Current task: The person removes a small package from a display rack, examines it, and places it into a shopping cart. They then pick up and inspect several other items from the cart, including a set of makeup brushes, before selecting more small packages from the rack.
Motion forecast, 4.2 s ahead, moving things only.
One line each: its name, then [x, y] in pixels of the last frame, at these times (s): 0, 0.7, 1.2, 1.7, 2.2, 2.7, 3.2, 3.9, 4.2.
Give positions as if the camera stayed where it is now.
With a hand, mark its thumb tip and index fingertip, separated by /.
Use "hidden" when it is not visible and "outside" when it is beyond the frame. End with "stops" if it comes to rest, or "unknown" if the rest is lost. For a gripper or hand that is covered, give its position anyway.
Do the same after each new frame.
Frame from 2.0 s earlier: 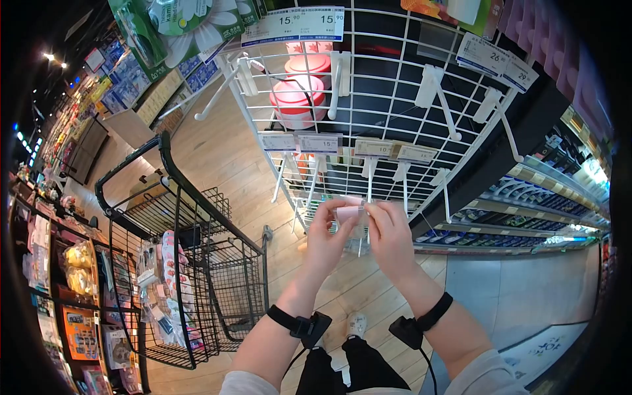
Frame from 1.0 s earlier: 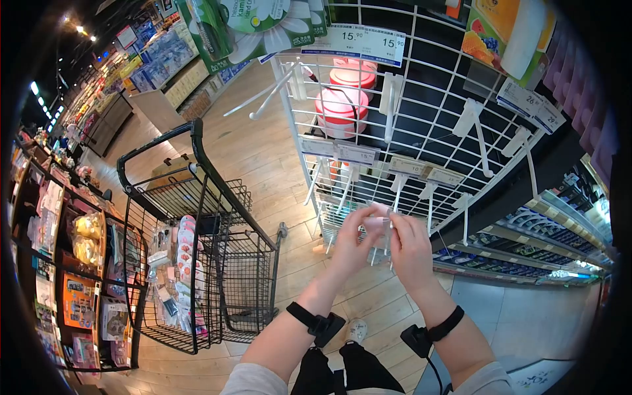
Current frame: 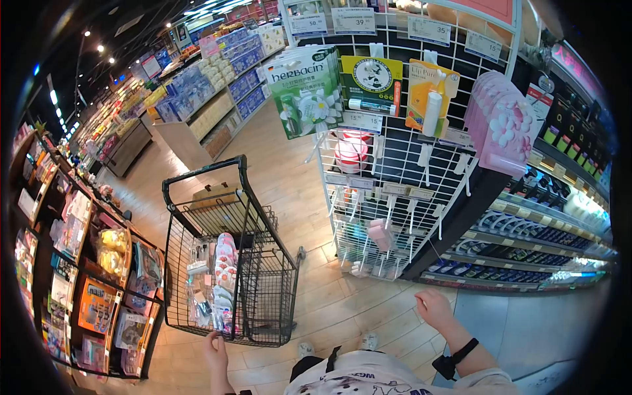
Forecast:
black wire shopping cart: [225, 257] [221, 263] [226, 271] [235, 285] [234, 276] [233, 276] [221, 263] [221, 272] [221, 272]
makeup brush set in clear packaging: [200, 256] [200, 256] [200, 256] [209, 285] [212, 283] [211, 284] [209, 290] [236, 310] [236, 310]
left hand: [220, 338]/[216, 333] [195, 332]/[194, 331] [207, 347]/[208, 343] [195, 304]/[198, 304] [207, 297]/[205, 298] [202, 298]/[202, 297] [175, 327]/[174, 312] [182, 347]/[182, 326] [180, 347]/[181, 326]
right hand: [419, 302]/[419, 299] [381, 367]/[382, 365] [242, 322]/[237, 304] [257, 328]/[259, 306] [260, 330]/[257, 304] [259, 332]/[256, 305] [246, 316]/[253, 302] [215, 341]/[216, 324] [211, 340]/[215, 324]

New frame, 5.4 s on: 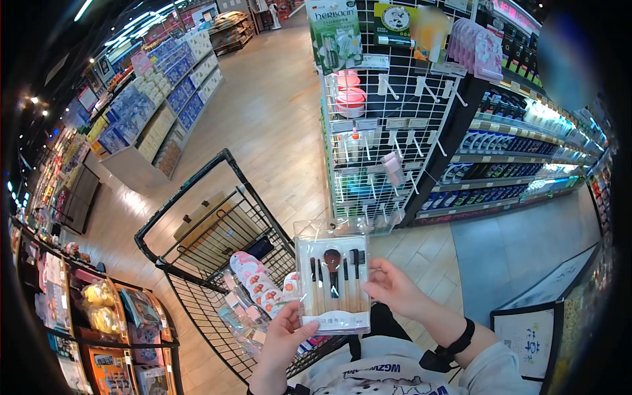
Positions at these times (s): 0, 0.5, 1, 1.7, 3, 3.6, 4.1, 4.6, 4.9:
makeup brush set in clear packaging: [333, 278] [345, 237] [343, 221] [342, 217] [350, 223] [345, 232] [347, 249] [364, 274] [375, 287]
left hand: [314, 325]/[306, 304] [332, 273]/[328, 264] [331, 251]/[326, 247] [330, 250]/[326, 246] [317, 251]/[300, 232] [298, 249]/[288, 230] [290, 256]/[280, 239] [291, 251]/[282, 235] [291, 251]/[283, 236]
right hand: [365, 285]/[363, 269] [372, 232]/[368, 226] [367, 216]/[361, 211] [365, 209]/[359, 205] [367, 219]/[367, 213] [360, 229]/[361, 223] [364, 247]/[367, 238] [376, 274]/[379, 266] [388, 287]/[390, 281]

